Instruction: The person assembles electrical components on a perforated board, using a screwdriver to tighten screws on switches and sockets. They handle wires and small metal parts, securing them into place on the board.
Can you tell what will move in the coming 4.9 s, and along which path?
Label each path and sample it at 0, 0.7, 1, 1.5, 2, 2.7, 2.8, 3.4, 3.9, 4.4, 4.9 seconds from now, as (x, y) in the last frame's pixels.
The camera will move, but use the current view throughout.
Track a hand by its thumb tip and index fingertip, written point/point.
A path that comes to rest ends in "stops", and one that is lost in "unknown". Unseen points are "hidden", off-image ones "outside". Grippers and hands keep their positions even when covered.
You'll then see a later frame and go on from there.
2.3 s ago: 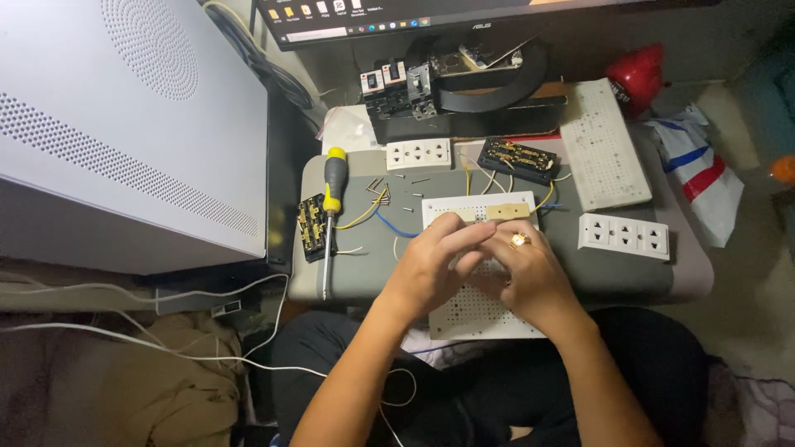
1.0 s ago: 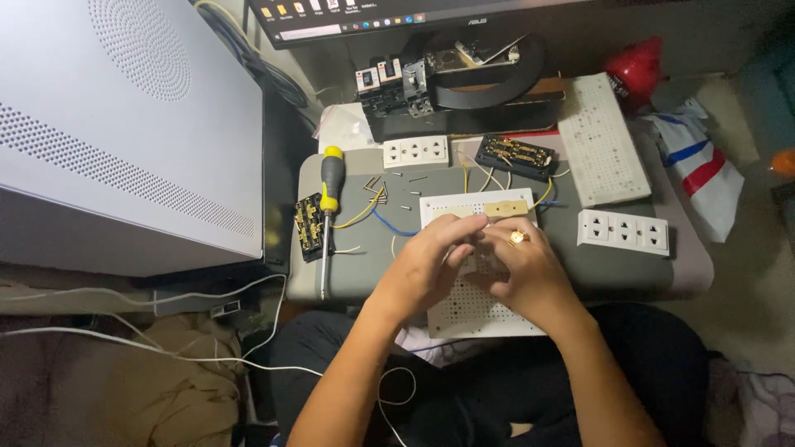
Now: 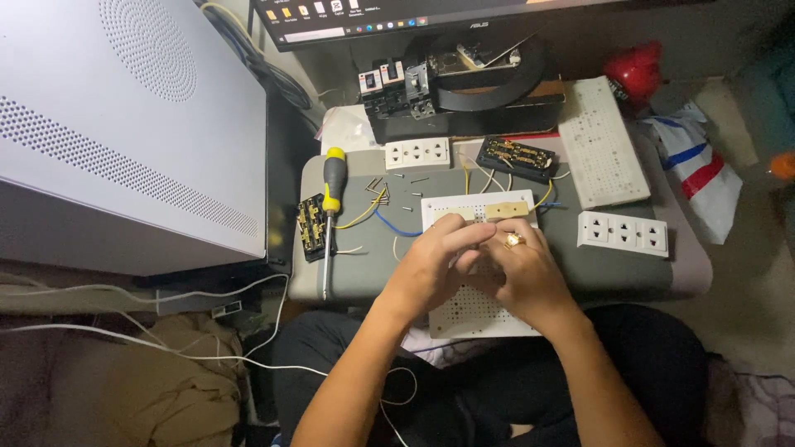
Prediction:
left hand: (477, 250)/(488, 225) (480, 253)/(496, 227) (475, 253)/(486, 229) (478, 253)/(491, 232) (483, 254)/(495, 227) (478, 250)/(488, 227) (478, 254)/(491, 232) (479, 255)/(498, 234) (484, 253)/(497, 234) (478, 255)/(492, 234) (485, 253)/(502, 238)
right hand: (496, 275)/(475, 259) (503, 274)/(490, 273) (493, 274)/(482, 267) (491, 271)/(484, 263) (504, 267)/(490, 272) (496, 276)/(480, 258) (501, 279)/(481, 259) (494, 273)/(485, 267) (507, 269)/(489, 267) (500, 275)/(481, 263) (486, 267)/(483, 259)

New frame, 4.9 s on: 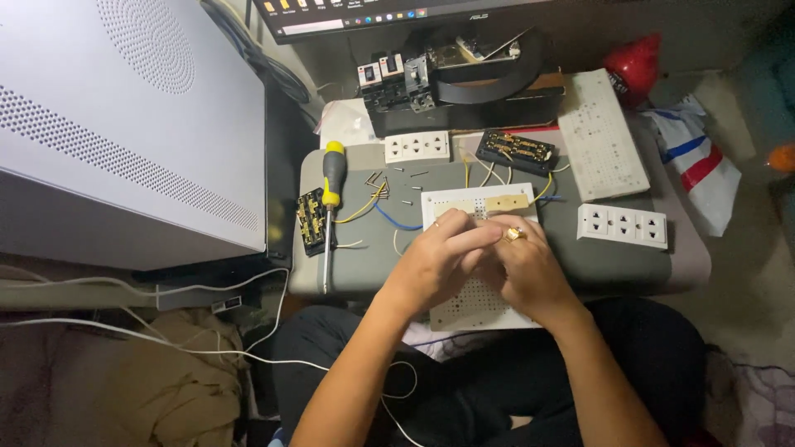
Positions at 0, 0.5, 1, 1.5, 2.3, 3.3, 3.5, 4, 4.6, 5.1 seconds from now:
left hand: (484, 246)/(501, 230) (482, 240)/(498, 222) (484, 242)/(500, 223) (484, 245)/(498, 227) (487, 244)/(510, 229) (477, 245)/(497, 221) (482, 241)/(499, 219) (477, 240)/(493, 215) (483, 244)/(503, 222) (487, 240)/(504, 212)
right hand: (485, 260)/(481, 252) (480, 263)/(482, 260) (488, 260)/(483, 260) (488, 261)/(482, 255) (483, 256)/(477, 246) (494, 258)/(485, 259) (498, 259)/(483, 258) (509, 264)/(488, 256) (489, 263)/(487, 256) (479, 258)/(484, 260)

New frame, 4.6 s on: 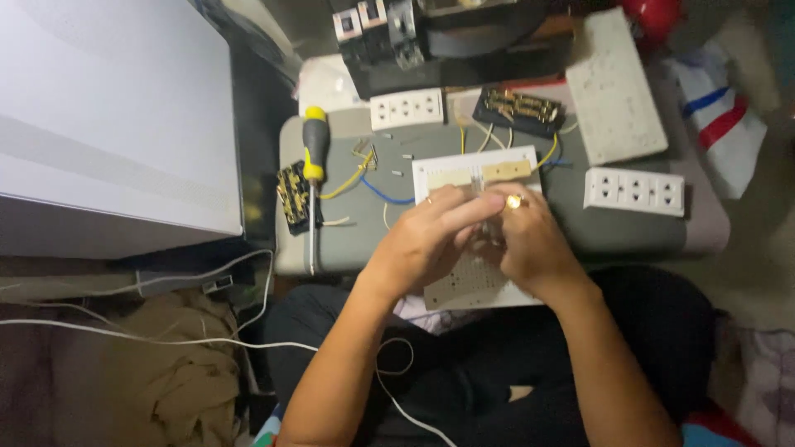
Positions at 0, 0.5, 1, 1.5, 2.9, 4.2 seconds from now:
left hand: (479, 220)/(501, 197) (483, 216)/(503, 185) (494, 218)/(519, 194) (481, 214)/(505, 187) (489, 215)/(513, 190) (352, 179)/(289, 173)
right hand: (487, 237)/(485, 230) (475, 231)/(482, 234) (463, 244)/(475, 217) (465, 237)/(475, 224) (483, 216)/(487, 219) (410, 142)/(419, 147)

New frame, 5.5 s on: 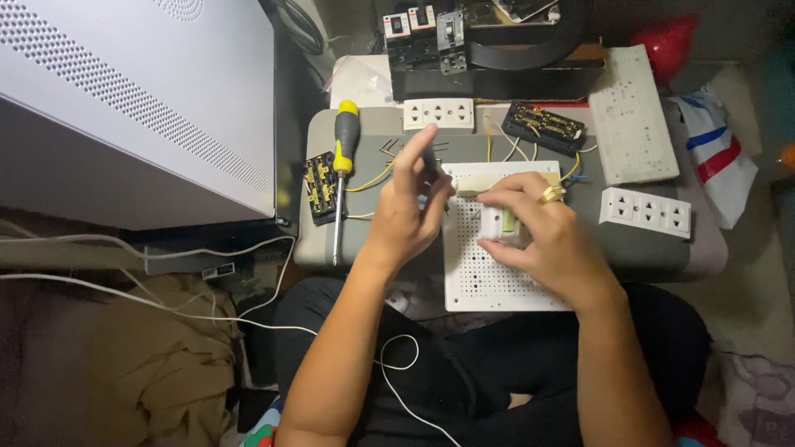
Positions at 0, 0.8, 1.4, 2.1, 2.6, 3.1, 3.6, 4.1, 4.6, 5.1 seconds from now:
small dark blue screwdriver: (431, 166) (439, 170) (443, 170) (444, 174) (451, 180) (504, 185) (522, 201) (518, 201) (514, 201) (510, 201)
white switch with green rocker and wires: (501, 223) (715, 86) (588, 104) (583, 109) stops
white perforated board with mounted components: (506, 237) (506, 237) (506, 237) (506, 237) (506, 237) (506, 237) (506, 237) (506, 237) (506, 237) (478, 241)
left hand: (445, 178)/(428, 126) (451, 186)/(448, 138) (455, 183)/(454, 128) (452, 188)/(448, 144) (460, 191)/(447, 151) (516, 198)/(503, 160) (534, 210)/(535, 169) (542, 215)/(562, 181) (540, 217)/(565, 180) (514, 212)/(534, 169)
right hand: (483, 244)/(482, 201) (675, 115)/(736, 39) (576, 124)/(591, 73) unknown

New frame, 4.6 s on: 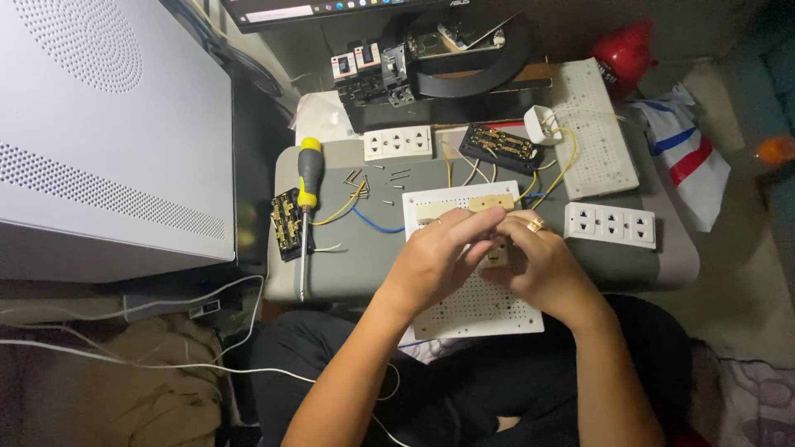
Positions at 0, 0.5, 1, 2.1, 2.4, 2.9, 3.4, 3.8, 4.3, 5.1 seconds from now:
small dark blue screwdriver: (461, 228) (455, 229) (449, 237) (418, 215) (444, 222) hidden hidden hidden hidden hidden
white perforated board with mounted components: (471, 260) (447, 263) stops
left hand: (491, 241)/(503, 205) (463, 238)/(471, 197) (462, 241)/(472, 205) (426, 228)/(396, 201) (446, 233)/(431, 218) (453, 237)/(466, 218) (461, 246)/(476, 225) (465, 245)/(478, 219) (466, 244)/(487, 219) (465, 248)/(486, 222)
right hand: (480, 277)/(488, 236) (475, 285)/(480, 246) (469, 281)/(484, 247) (465, 261)/(488, 241) (468, 254)/(489, 239) (468, 265)/(482, 236) (478, 277)/(476, 235) (469, 284)/(478, 239) (469, 282)/(480, 236) (481, 287)/(479, 240)

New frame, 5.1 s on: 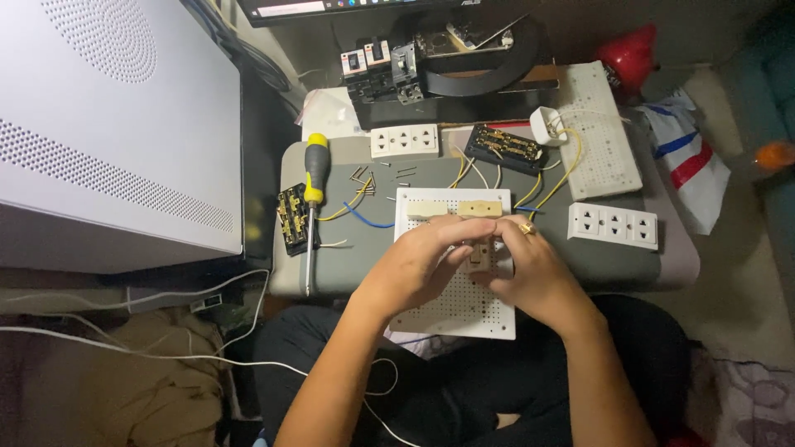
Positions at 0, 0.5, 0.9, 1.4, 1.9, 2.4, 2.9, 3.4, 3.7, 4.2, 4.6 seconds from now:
small dark blue screwdriver: hidden hidden hidden hidden hidden hidden (462, 239) (457, 236) (459, 233) (461, 228) (436, 221)
left hand: (476, 247)/(500, 222) (478, 249)/(491, 224) (477, 248)/(494, 225) (474, 249)/(498, 224) (482, 251)/(500, 227) (477, 243)/(498, 218) (472, 247)/(480, 220) (468, 244)/(483, 209) (471, 247)/(483, 219) (468, 243)/(472, 202) (446, 228)/(427, 191)
right hand: (487, 286)/(487, 240) (487, 284)/(482, 240) (486, 284)/(483, 241) (484, 283)/(488, 241) (473, 281)/(484, 242) (476, 282)/(485, 243) (475, 284)/(486, 248) (480, 284)/(486, 246) (476, 283)/(482, 246) (477, 280)/(480, 242) (468, 274)/(480, 244)

